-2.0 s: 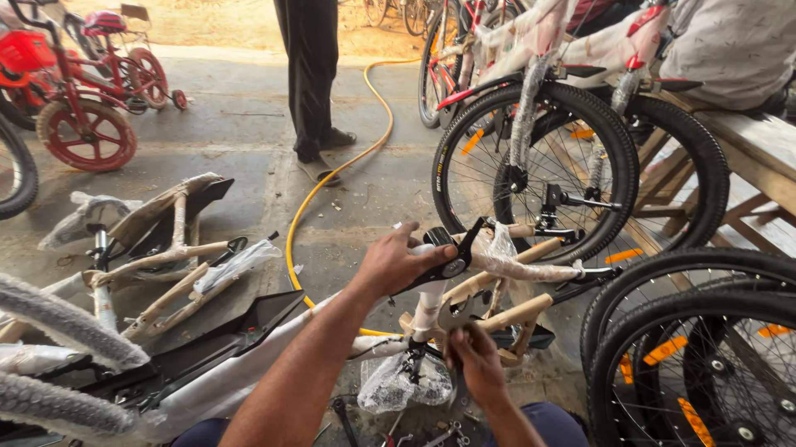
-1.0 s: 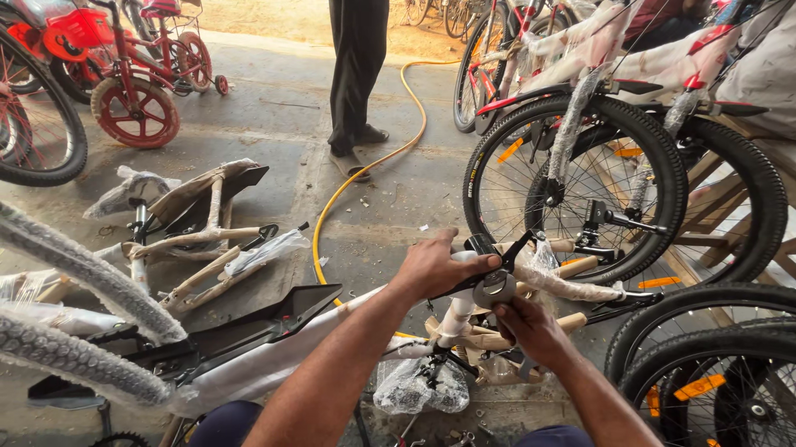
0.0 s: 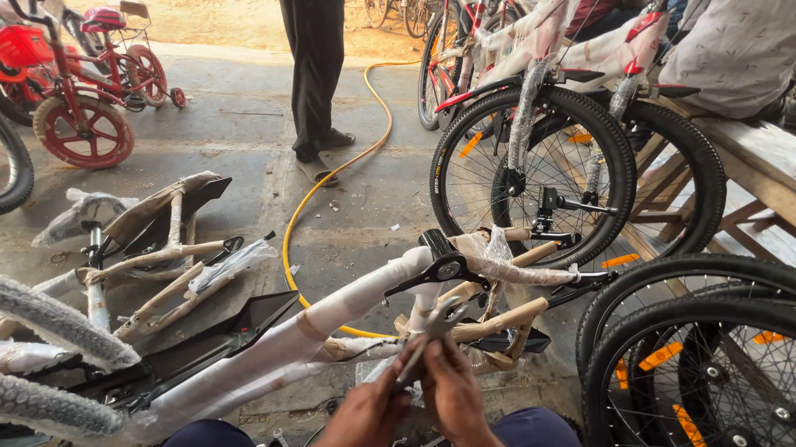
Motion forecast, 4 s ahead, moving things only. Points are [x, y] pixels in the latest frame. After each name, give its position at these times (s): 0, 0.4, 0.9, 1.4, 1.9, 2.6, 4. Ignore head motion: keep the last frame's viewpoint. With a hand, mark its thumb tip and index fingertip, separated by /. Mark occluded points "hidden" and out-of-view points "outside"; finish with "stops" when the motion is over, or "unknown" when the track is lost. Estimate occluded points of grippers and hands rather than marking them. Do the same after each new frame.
large double open-ended steel wrench: [414, 358] [369, 269] [398, 196] [407, 212] [353, 286] [274, 273] [362, 272]
bicycle frame wrapped in white foam and cardboard: [311, 325] [311, 325] [323, 321] [324, 315] [288, 333] [308, 324] [314, 316]
left hand: [403, 399]/[403, 358] [366, 271]/[354, 277] [415, 215]/[403, 210] [418, 242]/[397, 245] [389, 277]/[357, 290] [302, 280]/[266, 272] [402, 275]/[359, 279]
right hand: [436, 347]/[418, 348] [470, 305]/[468, 297] [457, 265]/[476, 254] [459, 270]/[479, 257] [463, 267]/[479, 259] [410, 307]/[414, 293] [454, 268]/[487, 251]

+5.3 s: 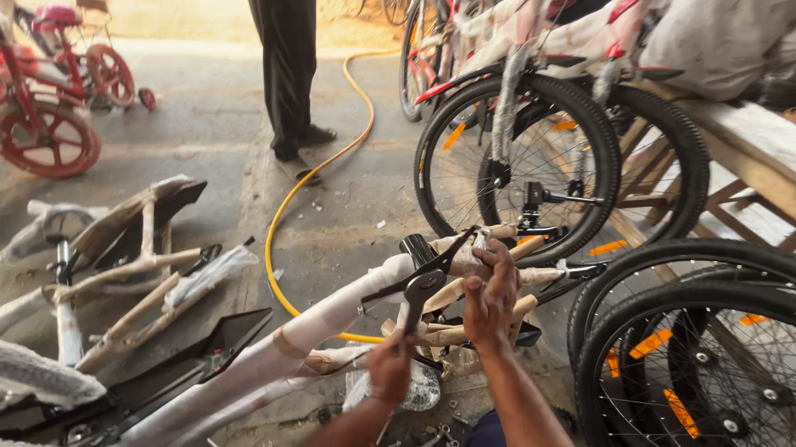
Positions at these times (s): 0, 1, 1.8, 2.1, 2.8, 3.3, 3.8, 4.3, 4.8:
large double open-ended steel wrench: [403, 338] [318, 294] [448, 190] [455, 191] [458, 190] [442, 193] [442, 196] [325, 316] [225, 343]
bicycle frame wrapped in white foam and cardboard: [292, 341] [292, 341] [292, 341] [292, 341] [292, 341] [292, 341] [292, 338] [294, 324] [295, 343]
left hand: [412, 333]/[417, 343] [310, 309]/[306, 303] [458, 201]/[434, 153] [464, 209]/[454, 151] [477, 205]/[466, 152] [478, 162]/[448, 153] [415, 215]/[434, 150] [324, 327]/[288, 320] [235, 361]/[191, 359]
right hand: [475, 278]/[494, 239] [471, 276]/[464, 253] [424, 269]/[433, 247] [421, 273]/[432, 250] [429, 276]/[434, 256] [429, 274]/[435, 257] [467, 264]/[472, 259] [479, 263]/[483, 256] [474, 290]/[489, 283]

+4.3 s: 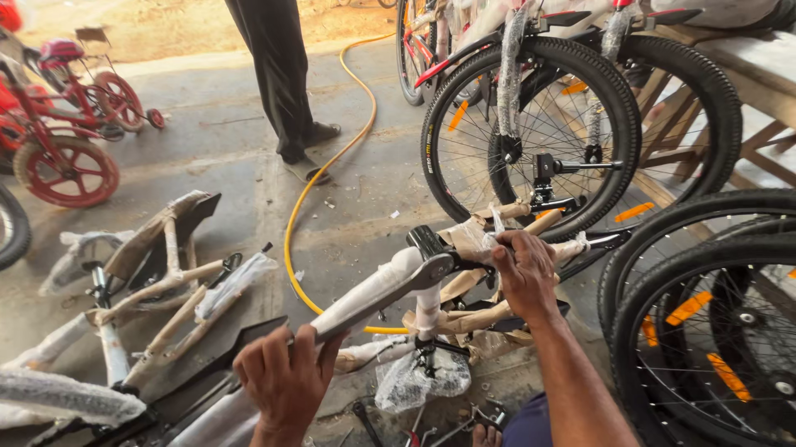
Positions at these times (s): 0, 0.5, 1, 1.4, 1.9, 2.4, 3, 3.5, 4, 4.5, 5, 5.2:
large double open-ended steel wrench: [342, 320] [247, 357] [259, 378] [331, 333] [347, 321] [350, 318] [426, 323] [339, 372] [300, 280] [425, 199] [441, 196] [439, 198]
bicycle frame wrapped in white foam and cardboard: [308, 335] [309, 358] stops
left hand: [342, 331]/[305, 328] [259, 374]/[217, 376] [258, 404]/[215, 405] [335, 357]/[300, 352] [325, 351]/[305, 349] [332, 338]/[315, 340] [433, 336]/[434, 332] [344, 398]/[331, 385] [289, 310]/[277, 286] [430, 205]/[393, 183] [437, 200]/[419, 184] [443, 209]/[417, 186]
right hand: [494, 249]/[498, 241] [492, 277]/[507, 268] [405, 336]/[420, 279] [455, 296]/[427, 307] [404, 297]/[391, 291] [415, 292]/[399, 284] [436, 296]/[430, 291] [424, 313]/[442, 258] [443, 271]/[470, 225] [464, 272]/[501, 224] [427, 282]/[475, 236] [430, 283]/[478, 239]

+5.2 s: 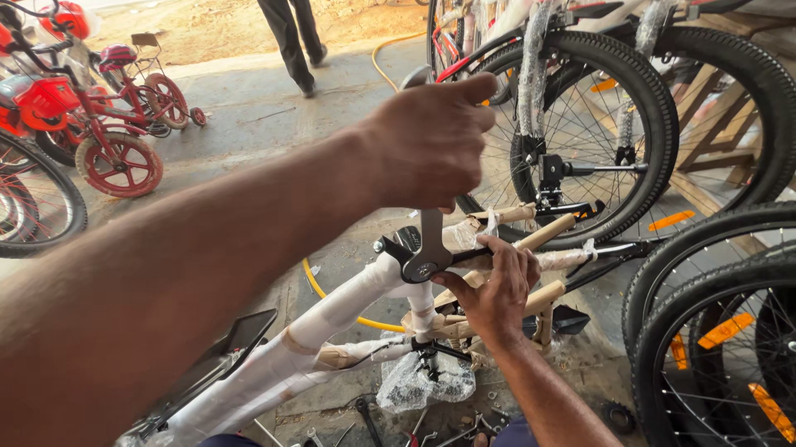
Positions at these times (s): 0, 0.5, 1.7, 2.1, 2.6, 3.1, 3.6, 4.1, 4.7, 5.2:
large double open-ended steel wrench: [430, 192] [387, 214] [347, 302] [276, 309] [349, 307] [351, 298] [383, 339] [410, 333] [501, 298] [493, 286]
bicycle frame wrapped in white foam and cardboard: [298, 341] [298, 341] [302, 354] [295, 352] [298, 351] [298, 351] [298, 351] [298, 351] [324, 333] [315, 342]
black two-armed bicycle crank piece: [424, 267] [435, 276] [441, 270] [444, 267] [439, 271] [439, 271] [442, 276] [444, 248] [437, 258] [433, 267]
left hand: [435, 205]/[408, 181] [394, 216]/[365, 211] [333, 323]/[323, 320] [262, 350]/[251, 350] [327, 334]/[306, 339] [327, 318]/[303, 327] [371, 365]/[366, 364] [397, 370]/[386, 376] [433, 297]/[395, 264] [419, 309]/[400, 281]
right hand: [432, 279]/[482, 237] [485, 272]/[499, 247] [448, 258]/[434, 227] [450, 276]/[470, 245] [433, 319]/[453, 294] [425, 287]/[410, 291] [438, 302]/[431, 306] [405, 333]/[394, 336] [495, 281]/[499, 268] [475, 268]/[473, 272]

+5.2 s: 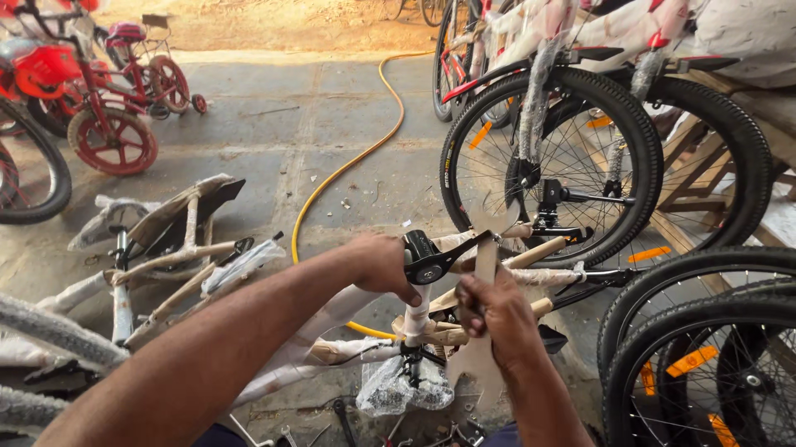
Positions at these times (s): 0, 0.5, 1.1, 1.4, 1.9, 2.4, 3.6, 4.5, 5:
large double open-ended steel wrench: [484, 292] [480, 309] [364, 324] [368, 322] [367, 329] [389, 344] [405, 334] [424, 335] [433, 344]
bicycle frame wrapped in white foam and cardboard: [311, 328] [306, 330] [301, 325] [298, 329] [300, 326] [329, 292] [301, 341] [301, 343] [297, 356]
black two-armed bicycle crank piece: [427, 272] [430, 271] [430, 271] [428, 276] [433, 272] [462, 264] [449, 290] [455, 300] [449, 307]
left hand: [412, 307]/[395, 281] [421, 304]/[391, 259] [419, 290]/[401, 244] [418, 296]/[398, 251] [450, 278]/[413, 236] [493, 288]/[457, 276] [402, 358]/[385, 381] [435, 373]/[442, 325] [437, 373]/[450, 349]
right hand: [470, 273]/[467, 277] [490, 290]/[461, 301] [406, 303]/[359, 309] [407, 302]/[359, 304] [405, 308]/[356, 325] [397, 320]/[371, 323] [377, 331]/[421, 285] [409, 337]/[431, 331] [408, 350]/[419, 340]

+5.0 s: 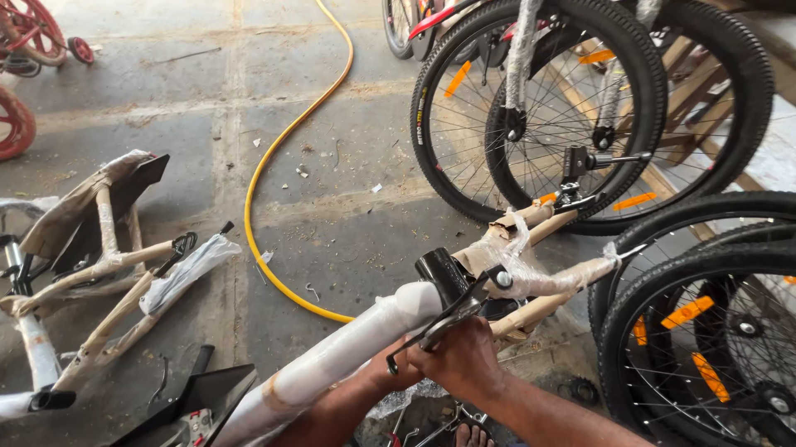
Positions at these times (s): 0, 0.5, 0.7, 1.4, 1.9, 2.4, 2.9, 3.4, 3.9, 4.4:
large double open-ended steel wrench: [433, 333] [433, 311] [432, 307] [441, 302] [424, 342] [376, 351] [386, 346] [531, 342] [539, 253] [493, 233]
bicycle frame wrapped in white foam and cardboard: [284, 391] [283, 389] [283, 387] [288, 379] [283, 380] [283, 380] [283, 380] [283, 380] [283, 367] [283, 365]
left hand: [437, 357]/[447, 329] [445, 327]/[436, 301] [452, 324]/[442, 298] [441, 326]/[437, 302] [426, 381]/[421, 360] [347, 386]/[339, 385] [355, 393]/[350, 389] [389, 402]/[384, 383] [417, 307]/[384, 250] [419, 311]/[389, 255]
right hand: [411, 351]/[420, 335] [425, 331]/[437, 300] [513, 282]/[507, 271] [431, 318]/[442, 303] [426, 348]/[422, 342] [432, 312]/[411, 317] [427, 318]/[417, 322] [510, 338]/[496, 328] [504, 245]/[499, 236] [500, 251]/[499, 206]

